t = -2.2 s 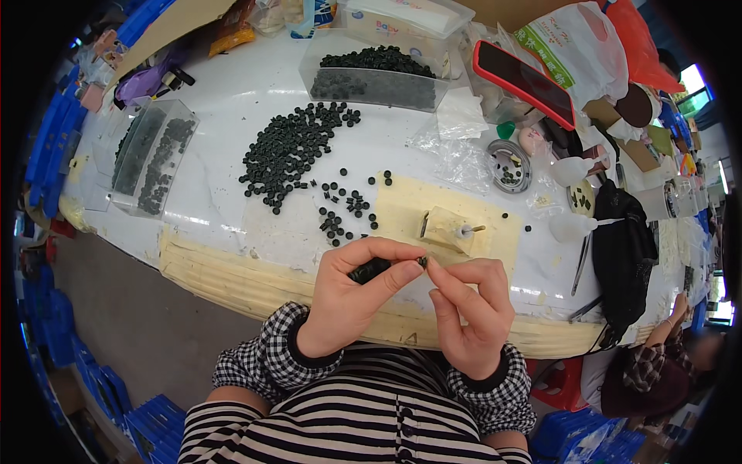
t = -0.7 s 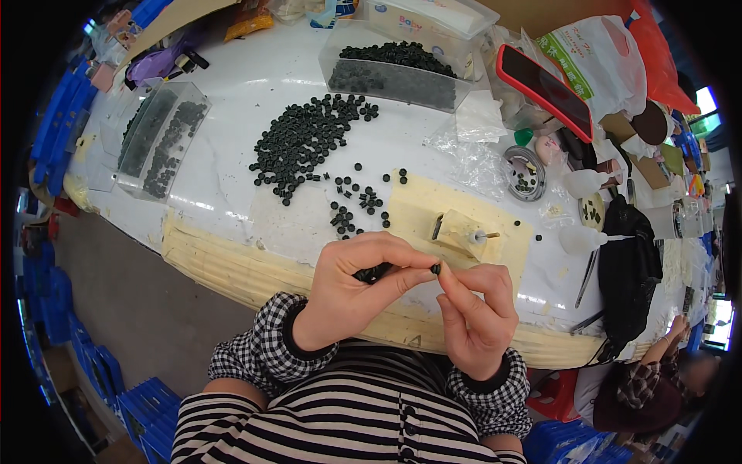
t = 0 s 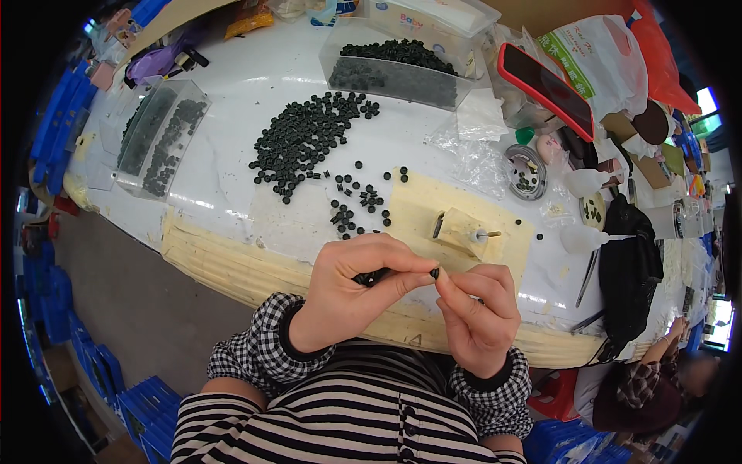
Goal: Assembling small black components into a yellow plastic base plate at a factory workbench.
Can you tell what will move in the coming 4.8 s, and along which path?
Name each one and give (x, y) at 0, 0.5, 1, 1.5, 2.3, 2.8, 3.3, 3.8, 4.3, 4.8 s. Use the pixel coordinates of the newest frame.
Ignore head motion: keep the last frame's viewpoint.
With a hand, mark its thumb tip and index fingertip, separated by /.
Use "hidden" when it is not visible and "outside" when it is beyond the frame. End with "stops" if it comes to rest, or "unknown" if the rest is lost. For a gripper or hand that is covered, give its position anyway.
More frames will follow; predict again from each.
small black round component: (435, 274) (433, 274) (437, 275) (436, 280) (433, 278) (434, 281) (376, 233) stops
handful of small black components: (371, 277) (369, 278) (372, 277) (370, 280) (369, 279) (366, 283) (320, 229) (393, 279) (407, 295) (392, 275)
left hand: (419, 281)/(426, 269) (420, 282)/(427, 268) (423, 283)/(433, 265) (421, 285)/(431, 276) (418, 285)/(427, 276) (419, 286)/(431, 276) (355, 213)/(365, 198) (400, 258)/(433, 235) (418, 267)/(444, 258) (425, 270)/(438, 266)

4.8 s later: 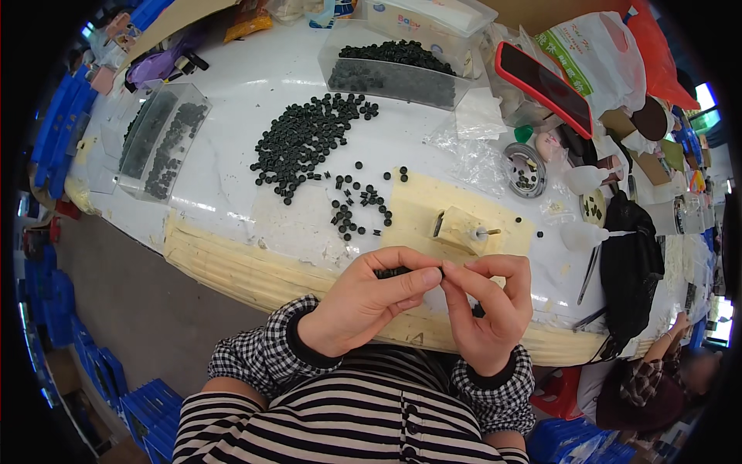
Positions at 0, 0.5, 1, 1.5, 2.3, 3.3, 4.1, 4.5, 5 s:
small black round component: (441, 271) (442, 271) (432, 259) (438, 267) stops
handful of small black components: (393, 274) (394, 272) (385, 278) (390, 283) (385, 280) (372, 271) (366, 278) stops
thin glue applicator pin: (490, 232) (490, 232) (488, 231) (470, 263) (495, 249) (489, 238) stops
left hand: (426, 268)/(439, 265) (424, 269)/(443, 256) (414, 251)/(439, 251) (419, 257)/(444, 261) (417, 256)/(440, 256) (424, 272)/(431, 252) (421, 274)/(428, 256) stops
right hand: (447, 281)/(450, 263) (447, 282)/(453, 264) (499, 238)/(504, 223) (490, 262)/(488, 251) (510, 250)/(513, 245) (441, 291)/(443, 261) (435, 293)/(439, 264) stops

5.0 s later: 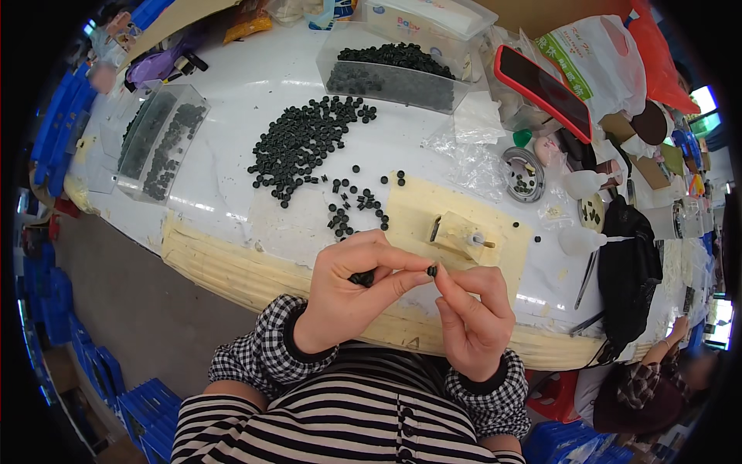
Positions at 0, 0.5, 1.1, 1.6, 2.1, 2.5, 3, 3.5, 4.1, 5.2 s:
small black round component: (431, 270) (431, 273) (429, 274) (432, 274) (429, 276) (429, 278) (428, 278) (427, 279) (377, 240) (373, 237)
handful of small black components: (362, 278) (361, 281) (359, 280) (359, 281) (358, 281) (360, 281) (359, 282) (357, 281) (327, 258) (392, 294)
left hand: (418, 280)/(425, 263) (416, 281)/(424, 265) (416, 281)/(424, 265) (418, 286)/(424, 266) (417, 282)/(427, 265) (417, 288)/(424, 271) (417, 286)/(424, 269) (417, 287)/(423, 270) (367, 247)/(374, 233) (406, 264)/(434, 252)

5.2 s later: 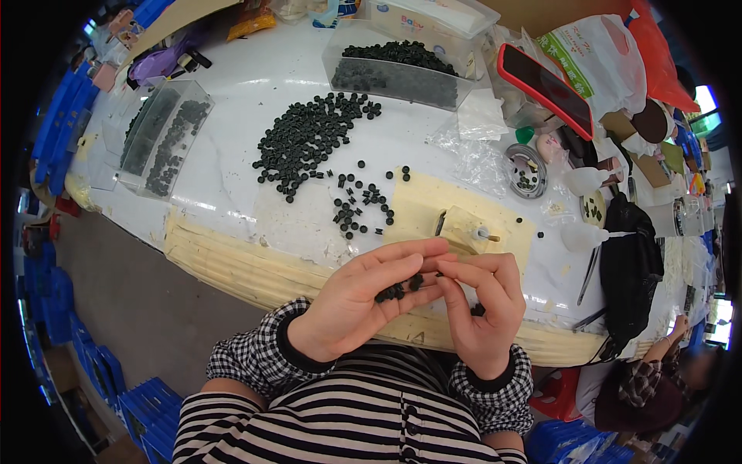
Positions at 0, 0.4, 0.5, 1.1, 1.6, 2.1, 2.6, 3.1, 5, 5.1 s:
small black round component: (439, 274) (438, 271) (433, 265) (436, 265) (441, 269) (439, 268) (425, 258) (437, 262) (436, 269) (435, 269)
handful of small black components: (398, 289) (389, 282) (392, 290) (385, 284) (390, 287) (387, 286) (366, 268) (372, 285) (369, 274) (369, 274)
thin glue applicator pin: (490, 237) (490, 237) (490, 237) (499, 261) (470, 269) (491, 254) (492, 234) stops
left hand: (411, 258)/(439, 246) (421, 265)/(444, 257) (419, 261)/(442, 256) (420, 263)/(441, 256) (423, 265)/(446, 260) (423, 264)/(444, 261) (421, 268)/(426, 250) (426, 278)/(435, 251) (425, 278)/(430, 262) (425, 279)/(429, 264)
right hand: (442, 282)/(443, 259) (454, 278)/(459, 248) (478, 268)/(487, 241) (506, 263)/(516, 255) (488, 265)/(483, 259) (510, 253)/(511, 250) (498, 251)/(512, 228) (441, 291)/(443, 261) unknown

